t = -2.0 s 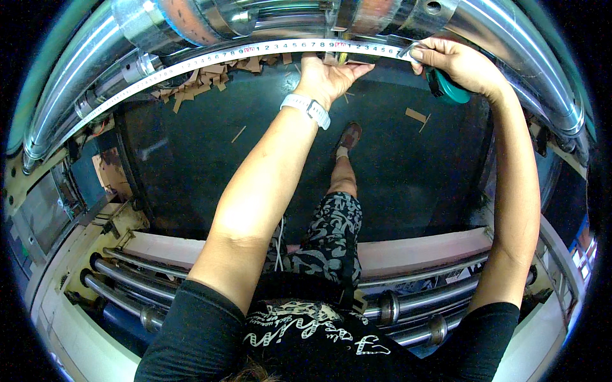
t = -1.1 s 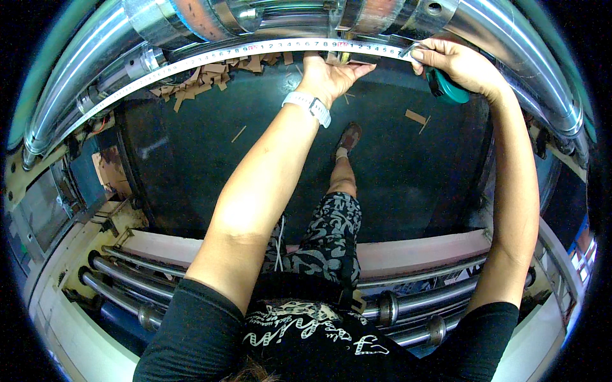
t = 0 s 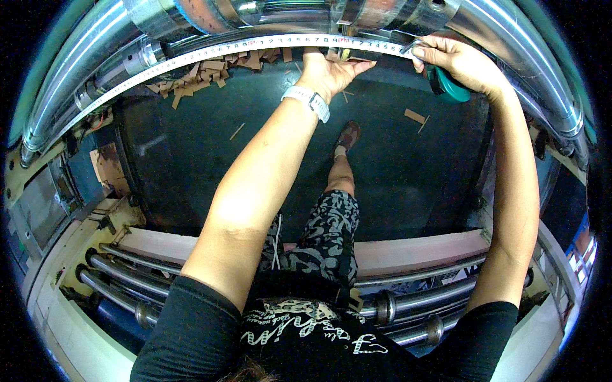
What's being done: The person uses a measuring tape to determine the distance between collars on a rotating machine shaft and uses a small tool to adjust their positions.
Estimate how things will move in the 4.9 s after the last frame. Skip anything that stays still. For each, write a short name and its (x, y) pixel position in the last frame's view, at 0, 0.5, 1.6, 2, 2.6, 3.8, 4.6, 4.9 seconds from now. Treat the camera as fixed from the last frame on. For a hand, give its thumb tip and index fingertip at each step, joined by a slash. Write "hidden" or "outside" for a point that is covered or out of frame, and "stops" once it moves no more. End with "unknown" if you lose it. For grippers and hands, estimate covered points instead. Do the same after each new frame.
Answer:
green tape measure: (448, 84) (449, 84) (407, 198) (295, 235) (246, 297) (176, 247) (204, 251) (215, 255)
metal hex key: (409, 47) (411, 47) (373, 168) (383, 48) (379, 37) (342, 47) (381, 44) (391, 37)
left hand: (315, 28)/(352, 32) (315, 27)/(351, 30) (338, 157)/(363, 150) (274, 221)/(288, 220) (222, 274)/(251, 274) (168, 209)/(183, 202) (201, 220)/(207, 203) (212, 228)/(221, 204)
right hand: (414, 53)/(420, 67) (416, 53)/(421, 67) (379, 175)/(380, 183) (386, 65)/(392, 58) (386, 41)/(396, 60) (352, 52)/(329, 66) (394, 50)/(402, 64) (394, 35)/(411, 39)

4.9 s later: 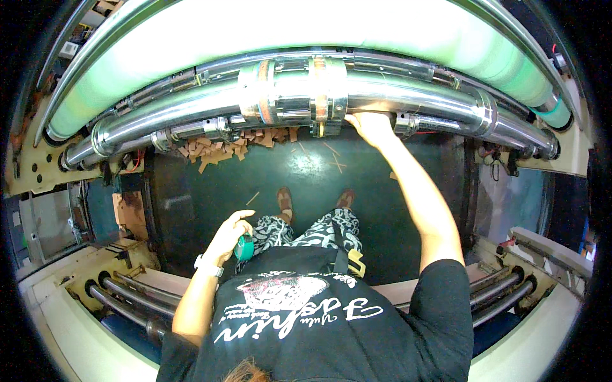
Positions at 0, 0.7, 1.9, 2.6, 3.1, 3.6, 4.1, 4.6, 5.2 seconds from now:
green tape measure: (245, 247) (274, 148) hidden (262, 211) (233, 206) (251, 205) (235, 207) (230, 205) (230, 205)
metal hex key: (344, 117) (345, 113) (341, 54) (410, 132) (401, 126) (388, 119) stops
left hand: (247, 227)/(253, 215) (299, 121)/(295, 96) (323, 111)/(315, 56) (289, 200)/(284, 178) (256, 190)/(249, 174) (279, 195)/(275, 179) (259, 196)/(253, 180) (254, 192)/(247, 177) (252, 192)/(246, 177)
right hand: (344, 115)/(356, 115) (352, 118)/(363, 122) (345, 68)/(353, 64) (401, 133)/(397, 137) (400, 120)/(392, 127) (384, 125)/(371, 126) (382, 119)/(373, 118) (387, 114)/(374, 116) (379, 114)/(376, 100)

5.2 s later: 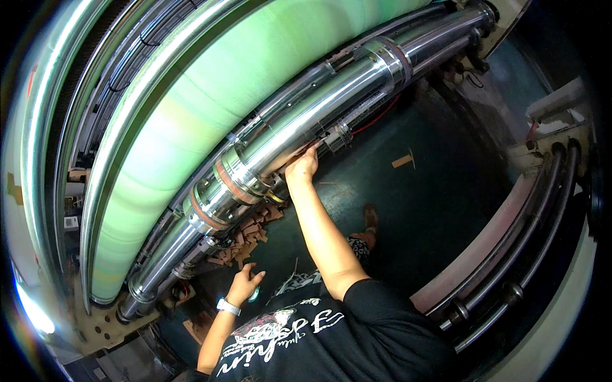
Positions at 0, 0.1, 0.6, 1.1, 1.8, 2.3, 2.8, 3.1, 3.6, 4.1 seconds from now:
green tape measure: (253, 293) (253, 295) (269, 291) (277, 296) (257, 289) (285, 273) (359, 237) (359, 245) (276, 239) (274, 220)
metal hex key: (320, 143) (321, 143) (323, 142) (332, 142) (349, 143) (352, 169) (355, 199) (357, 204) (430, 73) (419, 85)
small steel shaft collar: (338, 138) (338, 138) (338, 138) (338, 138) (339, 135) (395, 99) (407, 87) stops
left hand: (264, 275)/(254, 265) (264, 276)/(255, 267) (281, 272)/(271, 263) (285, 274)/(273, 267) (266, 270)/(257, 262) (297, 250)/(285, 244) (382, 217)/(343, 186) (383, 225)/(345, 184) (278, 219)/(278, 225) (268, 199)/(265, 208)
right hand: (317, 142)/(307, 132) (318, 143)/(309, 136) (323, 144)/(316, 156) (339, 143)/(343, 158) (336, 133)/(336, 145) (400, 108)/(391, 106) (361, 211)/(354, 207) (368, 225)/(365, 221) (422, 79)/(424, 85) (421, 74)/(421, 74)

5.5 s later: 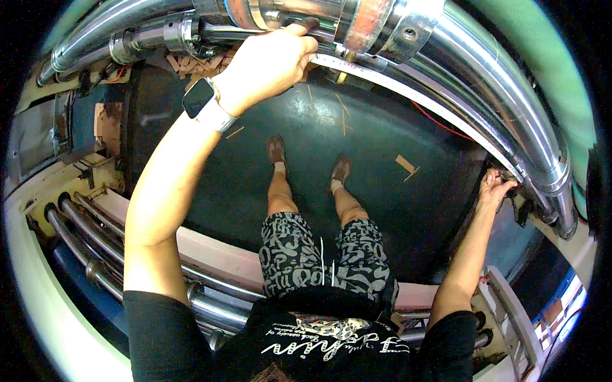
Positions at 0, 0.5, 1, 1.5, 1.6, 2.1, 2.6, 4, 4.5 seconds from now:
green tape measure: (298, 69) (298, 68) (298, 67) (295, 67) (294, 67) (320, 71) (317, 71) (260, 62) (286, 139)
metal hex key: (502, 176) (502, 176) (502, 176) hidden hidden hidden (504, 197) (490, 169) (497, 176)
left hand: (311, 56)/(307, 50) (312, 54)/(310, 47) (309, 52)/(308, 46) (307, 51)/(305, 44) (306, 52)/(305, 45) (335, 62)/(321, 55) (327, 61)/(310, 59) (288, 50)/(280, 45) (303, 144)/(290, 133)
right hand: (519, 183)/(503, 168) (520, 183)/(501, 165) (520, 183)/(500, 164) (523, 179)/(520, 182) (523, 180)/(521, 183) (523, 178)/(521, 179) (513, 198)/(502, 192) (495, 180)/(499, 179) (503, 184)/(508, 184)

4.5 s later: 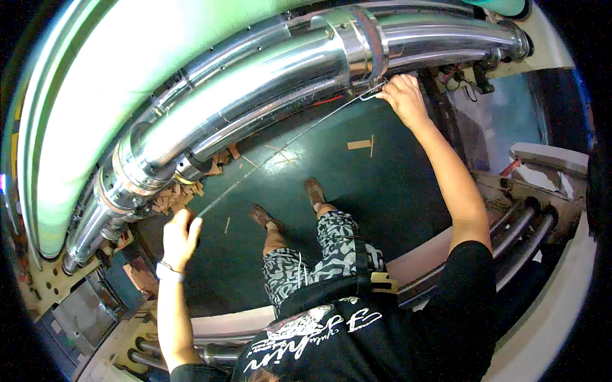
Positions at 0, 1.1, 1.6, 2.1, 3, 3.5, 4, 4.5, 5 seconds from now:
green tape measure: (190, 223) (229, 241) (210, 245) (221, 215) hidden hidden hidden hidden hidden
metal hex key: (369, 96) (386, 98) (380, 78) (371, 52) (378, 70) (383, 48) outside (349, 3) (383, 4)
large steel collar with dark red band: (358, 46) (358, 46) (358, 46) (358, 46) (369, 34) (374, 30) (379, 42) (379, 44) (383, 37)
left hand: (198, 220)/(191, 220) (245, 214)/(236, 203) (219, 210)/(217, 207) (225, 173)/(223, 171) (356, 70)/(338, 9) (374, 71)/(345, 7) (370, 65)/(350, 4) (367, 71)/(350, 14) (374, 83)/(342, 24)
right hand: (381, 95)/(388, 90) (376, 122)/(368, 125) (309, 40)/(300, 53) (388, 51)/(382, 69) (392, 72)/(400, 65) (394, 49)/(400, 43) (359, 1)/(367, 6) (365, 11)/(372, 13) (402, 33)/(397, 25)

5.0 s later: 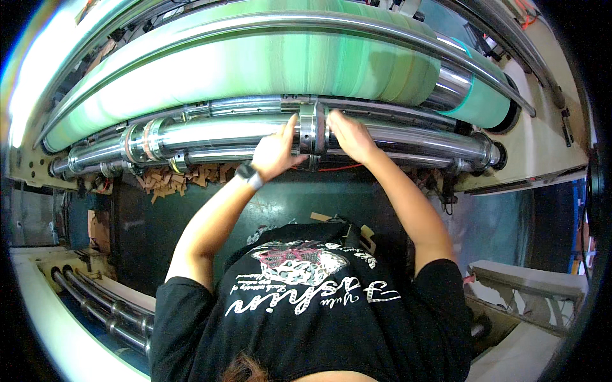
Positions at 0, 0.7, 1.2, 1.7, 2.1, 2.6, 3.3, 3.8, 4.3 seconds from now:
green tape measure: hidden hidden hidden hidden (221, 237) (209, 242) (176, 257) (153, 241) (116, 234)
metal hex key: (324, 107) (313, 108) (315, 109) (316, 140) (318, 137) (320, 137) (319, 146) (189, 194) (138, 163)
left hand: (303, 157)/(293, 115) (306, 144)/(301, 101) (309, 144)/(304, 103) (273, 185)/(264, 154) (231, 221)/(219, 204) (218, 226)/(205, 214) (181, 243)/(173, 238) (156, 223)/(152, 217) (121, 221)/(121, 214)
right hand: (328, 129)/(330, 123) (311, 113)/(324, 102) (314, 114)/(325, 103) (326, 142)/(331, 140) (328, 131)/(329, 129) (326, 134)/(336, 132) (316, 146)/(307, 158) (195, 199)/(199, 197) (137, 167)/(137, 173)

